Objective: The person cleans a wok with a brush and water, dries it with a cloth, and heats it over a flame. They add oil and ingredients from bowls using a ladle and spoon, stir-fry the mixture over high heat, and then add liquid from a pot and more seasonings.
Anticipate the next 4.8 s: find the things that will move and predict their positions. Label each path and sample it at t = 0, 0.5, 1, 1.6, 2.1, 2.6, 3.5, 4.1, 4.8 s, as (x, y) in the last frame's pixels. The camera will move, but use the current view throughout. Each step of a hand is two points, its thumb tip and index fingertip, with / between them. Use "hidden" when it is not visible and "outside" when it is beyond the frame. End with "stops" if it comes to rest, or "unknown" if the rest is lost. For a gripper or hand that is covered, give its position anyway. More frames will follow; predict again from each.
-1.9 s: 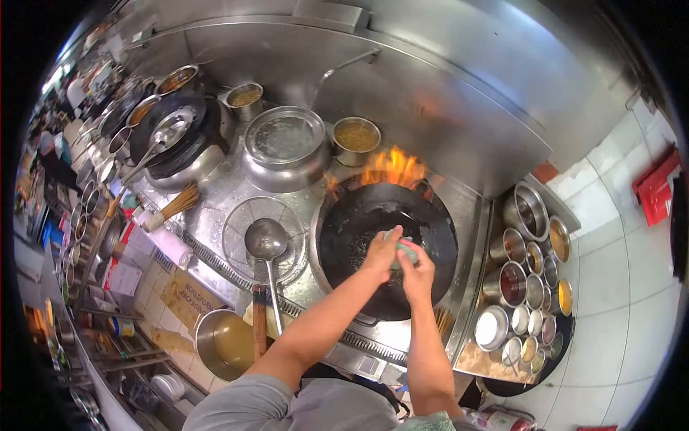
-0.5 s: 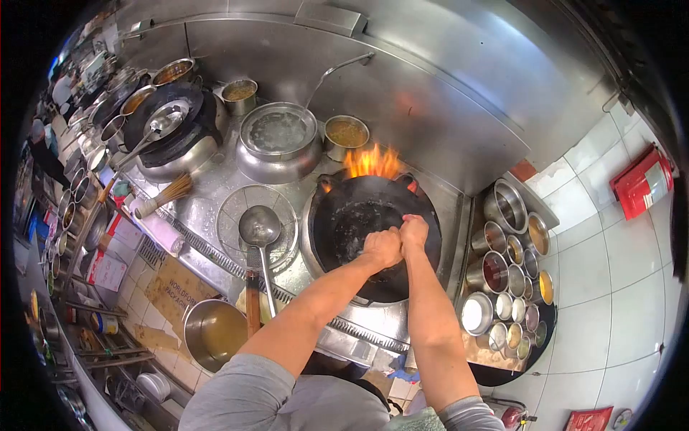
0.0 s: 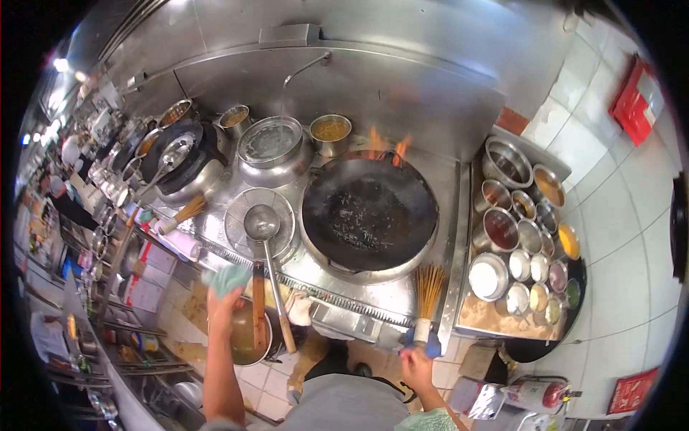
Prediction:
green cloth: (228, 280) (243, 410) (264, 430) outside hidden (273, 427) outside outside hidden
left hand: (239, 290)/(234, 277) (232, 414)/(245, 407) outside/(248, 422) outside unknown
right hand: (404, 353)/(406, 352) (363, 338)/(362, 340) (353, 352)/(352, 355) outside unknown

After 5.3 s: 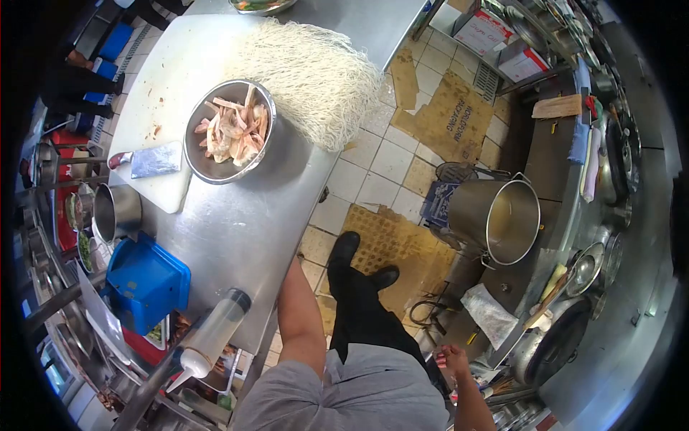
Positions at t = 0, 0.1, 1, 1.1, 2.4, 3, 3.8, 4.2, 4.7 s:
black wok: (560, 343) (560, 343) (560, 343) (560, 343) (560, 343) (561, 348) (563, 348) (565, 352) (571, 359)
steel ladle with wooden grip: (562, 284) (562, 284) (562, 284) (562, 284) (571, 331) (602, 307) (593, 325) (553, 371) (537, 378)
folded white cloth: (541, 320) (541, 320) (541, 320) (541, 320) (567, 318) (544, 344) (547, 341) (548, 340) (564, 332)
left hand: (280, 226)/(278, 225) (280, 227)/(277, 226) (420, 303)/(421, 285) (458, 323)/(462, 305) (582, 322)/(570, 327) (561, 348)/(544, 337) (552, 354)/(544, 353) (551, 348)/(551, 347) (567, 344)/(568, 337)
right hand: (444, 347)/(440, 348) (446, 347)/(442, 348) (464, 362)/(459, 360) (473, 357)/(468, 353) (559, 363)/(561, 361) (602, 333)/(605, 333) (601, 358)/(604, 349) (556, 395)/(556, 388) (538, 394)/(538, 396)

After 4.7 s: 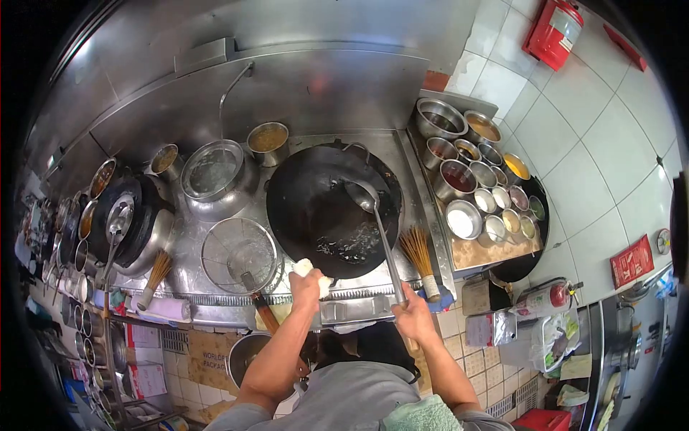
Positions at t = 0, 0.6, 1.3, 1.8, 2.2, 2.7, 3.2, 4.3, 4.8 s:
black wok: (335, 211) (344, 198) (377, 175) (336, 208) (339, 194) (337, 204) stops
steel ladle with wooden grip: (384, 239) (397, 235) (403, 233) (310, 183) (223, 189) (237, 199) (337, 243) (270, 276) (274, 263)
folded white cloth: (310, 275) (312, 256) (346, 243) (319, 270) (321, 260) (277, 353) (289, 344) (267, 343) (303, 325)
left hand: (318, 272)/(311, 267) (320, 256)/(304, 251) (343, 252)/(318, 234) (320, 268)/(303, 274) (326, 250)/(317, 266) (272, 344)/(271, 340) (289, 337)/(283, 331) (265, 335)/(265, 331) (300, 310)/(306, 310)
right hand: (397, 308)/(402, 281) (405, 300)/(414, 278) (416, 304)/(422, 280) (345, 258)/(342, 229) (230, 204)/(230, 204) (268, 209)/(250, 213) (388, 288)/(376, 276) (303, 328)/(300, 322) (419, 282)/(426, 264)

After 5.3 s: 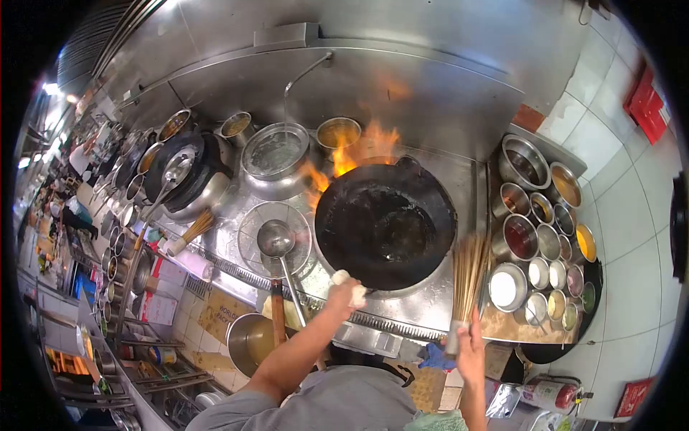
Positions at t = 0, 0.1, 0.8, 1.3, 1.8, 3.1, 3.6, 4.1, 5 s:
black wok: (385, 226) (384, 227) (384, 227) (385, 226) (368, 241) (387, 230) (410, 239) (384, 247) (389, 224)
folded white cloth: (349, 288) (352, 290) (351, 288) (352, 288) (322, 306) (327, 294) (343, 314) (328, 310) (361, 288)
bamboo wok brush: (466, 287) (445, 257) (412, 253) (413, 231) (441, 327) (392, 305) (399, 304) (483, 242) (429, 228)
left hand: (356, 278)/(356, 281) (358, 281)/(358, 282) (359, 279)/(355, 282) (358, 279)/(358, 281) (330, 302)/(324, 295) (337, 299)/(317, 279) (353, 320)/(334, 294) (337, 313)/(323, 302) (363, 283)/(352, 290)
right hand: (459, 327)/(472, 307) (452, 301)/(462, 278) (421, 270)/(426, 256) (422, 250)/(427, 240) (445, 348)/(443, 342) (403, 342)/(408, 324) (416, 334)/(413, 320) (493, 275)/(502, 256) (442, 237)/(446, 229)

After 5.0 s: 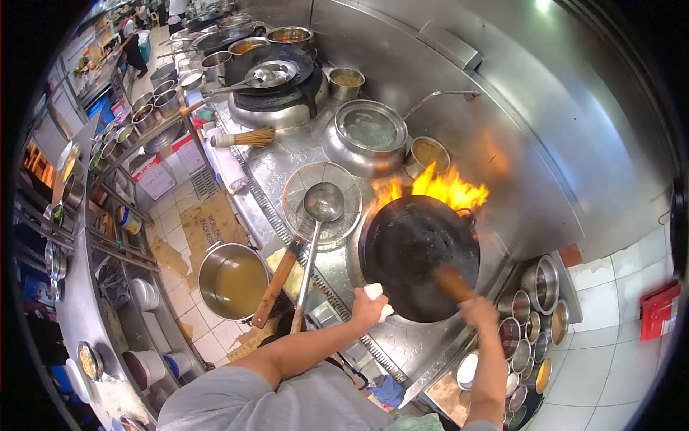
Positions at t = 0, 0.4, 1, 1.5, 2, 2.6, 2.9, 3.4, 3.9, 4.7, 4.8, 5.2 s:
steel ladle with wooden grip: (314, 237) (314, 237) (314, 237) (323, 250) (424, 214) (471, 154) (557, 323) (557, 351) (571, 359) (438, 321) (431, 316) (421, 295)
folded white cloth: (377, 298) (341, 308) (295, 319) (309, 329) (226, 292) (280, 321) (322, 337) (377, 403) (375, 404) (253, 380) (249, 380) (255, 380)
bamboo wok brush: (455, 287) (411, 245) (434, 352) (414, 361) stops
steel swivel faucet spout: (436, 94) (436, 94) (436, 94) (436, 94) (436, 94) (443, 65) (453, 72) stops
left hand: (384, 296)/(366, 294) (351, 308)/(333, 297) (302, 316)/(296, 307) (312, 330)/(321, 325) (230, 294)/(230, 280) (289, 325)/(290, 308) (330, 345)/(330, 327) (384, 407)/(382, 399) (386, 411)/(376, 399) (264, 390)/(247, 378) (260, 390)/(244, 378) (264, 390)/(251, 379)
right hand: (464, 302)/(469, 296) (419, 272)/(426, 267) (416, 367)/(429, 367) (329, 315)/(321, 306) (370, 273)/(400, 257) (444, 215)/(461, 202) (525, 355)/(536, 349) (543, 368)/(543, 368) (560, 373)/(559, 377) (439, 373)/(435, 362) (424, 367)/(423, 357) (407, 365)/(423, 348)

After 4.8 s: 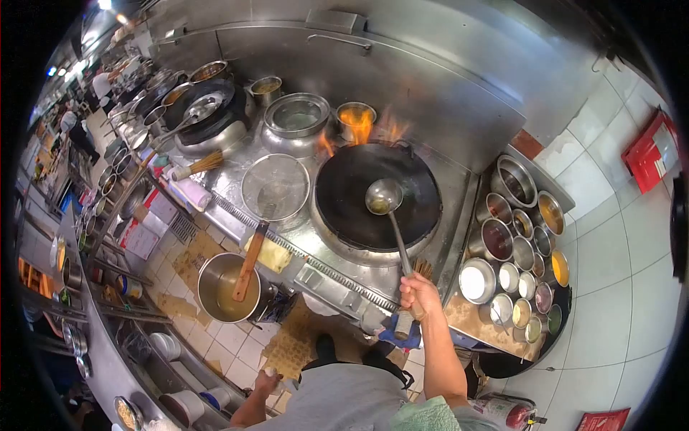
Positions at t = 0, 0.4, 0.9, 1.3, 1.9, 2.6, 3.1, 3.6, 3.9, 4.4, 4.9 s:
steel ladle with wooden grip: (398, 235) (384, 223) (383, 236) stops
folded white cloth: (270, 372) (277, 372) (317, 353) (355, 363) (356, 369) (358, 366) (352, 366) (316, 371) (308, 389) (324, 382) (341, 373)
small metal spoon: hidden hidden (556, 297) (546, 297) (547, 292) (543, 295) (556, 289) (446, 212) (499, 248) (558, 294) hidden
portion of chopped shallots: hidden hidden hidden hidden hidden (526, 299) (550, 292) (440, 215) (369, 205) stops
left hand: (283, 377)/(266, 373) (288, 377)/(274, 372) (328, 359)/(323, 358) (369, 366)/(350, 365) (371, 373)/(351, 367) (374, 371)/(347, 363) (368, 371)/(345, 363) (329, 372)/(312, 373) (320, 386)/(310, 389) (348, 373)/(337, 372) (355, 379)/(338, 372)
right hand: (406, 279)/(402, 271) (396, 289)/(404, 266) (540, 314)/(545, 307) (547, 303)/(546, 304) (546, 302)/(547, 299) (538, 297)/(539, 294) (557, 290)/(558, 293) (448, 217)/(453, 215) (426, 201)/(429, 200) (558, 301)/(558, 302) (551, 290)/(553, 284)

